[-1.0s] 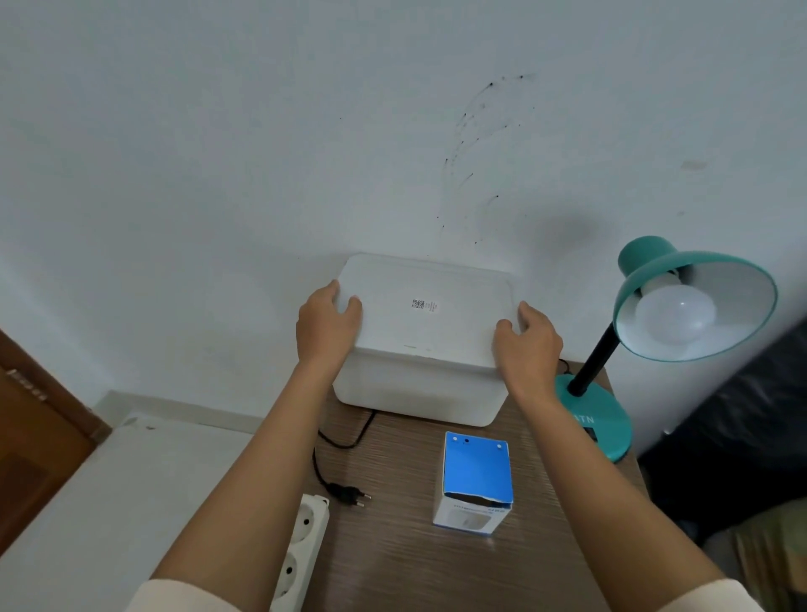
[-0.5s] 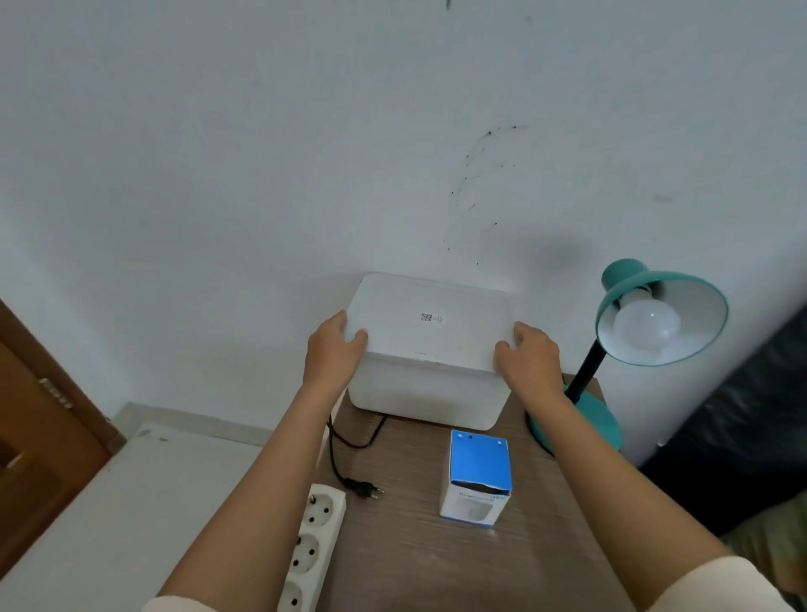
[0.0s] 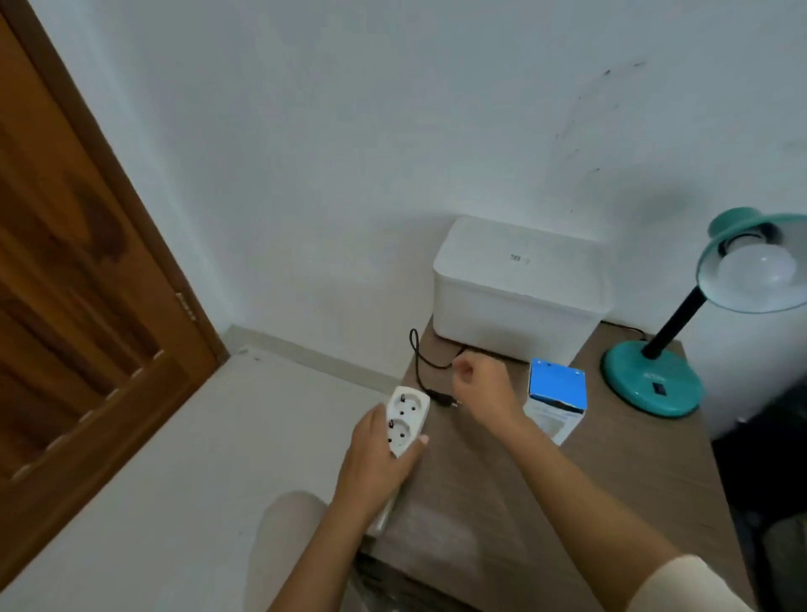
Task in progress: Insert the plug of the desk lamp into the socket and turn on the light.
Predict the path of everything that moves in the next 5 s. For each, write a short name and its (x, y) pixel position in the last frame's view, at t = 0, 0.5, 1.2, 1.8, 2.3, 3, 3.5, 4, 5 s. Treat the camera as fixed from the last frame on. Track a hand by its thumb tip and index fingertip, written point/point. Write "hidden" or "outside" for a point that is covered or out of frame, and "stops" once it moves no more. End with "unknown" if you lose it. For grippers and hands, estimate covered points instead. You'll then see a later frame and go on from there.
black lamp plug with cord: (443, 399) (445, 398) (451, 395) (406, 401) stops
left hand: (429, 433)/(398, 408) (418, 446)/(382, 401) (416, 446)/(384, 404) (416, 447)/(387, 404) (415, 447)/(389, 406) (418, 444)/(388, 405) (525, 345)/(514, 329) (642, 379)/(604, 358) (632, 381)/(597, 352)
right hand: (460, 375)/(453, 369) (446, 405)/(441, 393) (450, 398)/(447, 383) (410, 407)/(405, 395) (412, 407)/(407, 401) (406, 405)/(401, 401) (591, 354)/(580, 346) (683, 392)/(686, 393) (665, 384)/(702, 377)

